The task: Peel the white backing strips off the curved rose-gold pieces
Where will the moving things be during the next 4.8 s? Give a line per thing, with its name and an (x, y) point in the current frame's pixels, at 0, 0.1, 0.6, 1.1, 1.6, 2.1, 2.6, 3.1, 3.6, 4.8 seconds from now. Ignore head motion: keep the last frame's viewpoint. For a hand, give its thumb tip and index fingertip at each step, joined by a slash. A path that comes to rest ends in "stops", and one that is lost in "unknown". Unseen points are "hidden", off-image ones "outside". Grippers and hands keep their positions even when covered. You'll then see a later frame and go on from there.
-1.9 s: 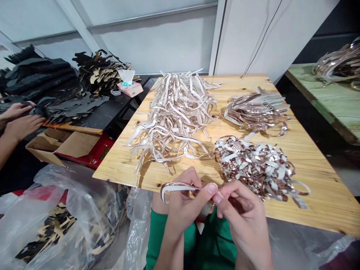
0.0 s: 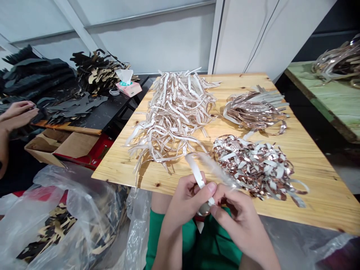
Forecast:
curved rose-gold piece: (196, 170) (195, 168) (203, 170) (198, 175) (193, 172) (191, 169) (189, 168) (208, 194) (208, 189) (215, 192)
white backing strip: (207, 207) (207, 207) (210, 201) (207, 212) (210, 214) (211, 220) (212, 218) (224, 226) (224, 224) (211, 214)
left hand: (219, 184)/(201, 196) (219, 185)/(201, 196) (214, 179)/(198, 195) (214, 187)/(209, 201) (216, 189)/(208, 203) (217, 197)/(220, 192) (214, 191)/(218, 190) (218, 201)/(217, 196) (216, 196)/(218, 190) (217, 200)/(221, 187)
right hand: (209, 203)/(216, 216) (209, 204)/(216, 217) (209, 195)/(216, 212) (209, 194)/(216, 212) (211, 200)/(216, 211) (215, 198)/(216, 210) (217, 197)/(219, 210) (220, 198)/(219, 209) (217, 195)/(219, 207) (212, 199)/(214, 206)

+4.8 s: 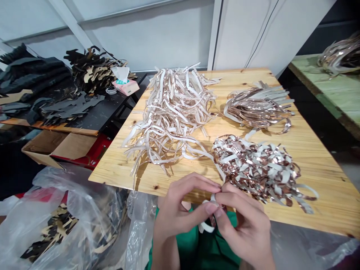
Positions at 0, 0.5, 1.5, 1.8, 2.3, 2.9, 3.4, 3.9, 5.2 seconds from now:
curved rose-gold piece: (215, 197) (221, 196) (224, 197) (222, 198) (214, 194) (218, 203) (217, 199) (217, 199) (220, 203)
white backing strip: (210, 222) (216, 211) (246, 236) (245, 235) (238, 234) (251, 229) (253, 209) (252, 196) (249, 190)
left hand: (218, 208)/(222, 194) (228, 207)/(233, 194) (236, 210)/(241, 199) (241, 217)/(240, 202) (236, 208)/(224, 196) (218, 201)/(217, 212) (209, 194)/(224, 211) (212, 192)/(229, 211) (238, 213)/(238, 228)
right hand: (212, 204)/(213, 213) (216, 202)/(218, 210) (247, 213)/(240, 219) (247, 211)/(238, 217) (239, 211)/(231, 218) (241, 206)/(231, 218) (246, 199)/(237, 222) (246, 193)/(238, 207) (244, 190)/(241, 205)

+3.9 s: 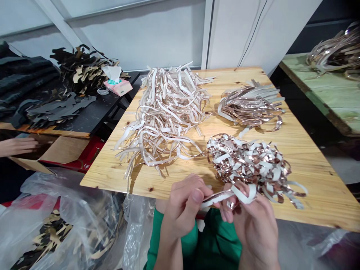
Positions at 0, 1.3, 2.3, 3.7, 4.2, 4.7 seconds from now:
curved rose-gold piece: (210, 200) (215, 204) (214, 200) (210, 216) (212, 210) (212, 213)
white backing strip: (244, 195) (242, 189) (229, 221) (239, 248) (238, 238) (229, 226)
left hand: (204, 194)/(223, 211) (231, 213)/(232, 228) (226, 210)/(215, 224) (238, 235)/(207, 225) (222, 224)/(207, 224) (224, 216)/(213, 223)
right hand: (239, 192)/(231, 207) (238, 189)/(235, 205) (233, 208)/(234, 217) outside/(227, 241) (208, 233)/(216, 241) (211, 231)/(223, 237)

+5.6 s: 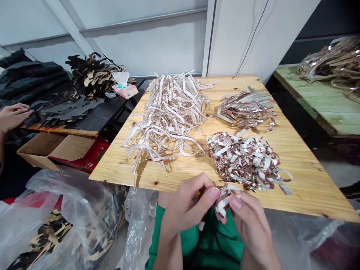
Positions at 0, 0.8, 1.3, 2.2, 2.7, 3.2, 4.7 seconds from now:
curved rose-gold piece: (217, 192) (224, 201) (202, 196) (216, 202) (213, 203) (200, 216) (208, 184)
white backing strip: (224, 202) (238, 205) (250, 195) (266, 183) (271, 178) stops
left hand: (221, 190)/(213, 203) (225, 196)/(213, 207) (197, 180)/(193, 196) (221, 179)/(214, 195) (221, 176)/(210, 195) (219, 177)/(213, 199) (208, 171)/(199, 189)
right hand: (228, 193)/(223, 225) (239, 191)/(237, 221) unknown

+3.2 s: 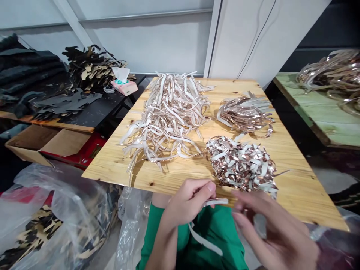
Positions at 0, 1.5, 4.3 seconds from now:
curved rose-gold piece: (196, 222) (205, 189) (226, 203)
left hand: (217, 183)/(209, 205) (206, 175)/(196, 194) (195, 176)/(205, 198)
right hand: (239, 213)/(237, 203) (209, 196)/(204, 202) unknown

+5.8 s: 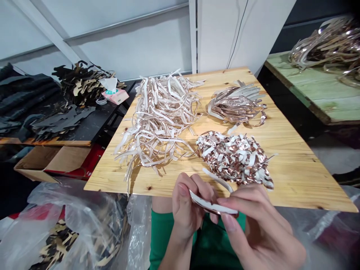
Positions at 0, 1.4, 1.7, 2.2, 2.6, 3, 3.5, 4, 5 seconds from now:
curved rose-gold piece: (211, 207) (211, 205) (209, 203) (209, 202) (208, 202) (208, 202) (225, 184) (201, 189) (205, 180)
left hand: (179, 183)/(195, 204) (180, 181)/(194, 204) (180, 180)/(193, 202) (179, 179)/(192, 202) (178, 179)/(191, 202) (176, 179)/(191, 202) (196, 212)/(213, 208) (196, 198)/(198, 203) (198, 184)/(195, 194)
right hand: (222, 207)/(218, 204) (224, 206)/(219, 204) (221, 210)/(215, 203) (220, 209)/(214, 200) (219, 210)/(213, 201) (217, 208)/(212, 199) (217, 199)/(222, 206) (206, 187)/(204, 198) (211, 179)/(207, 190)

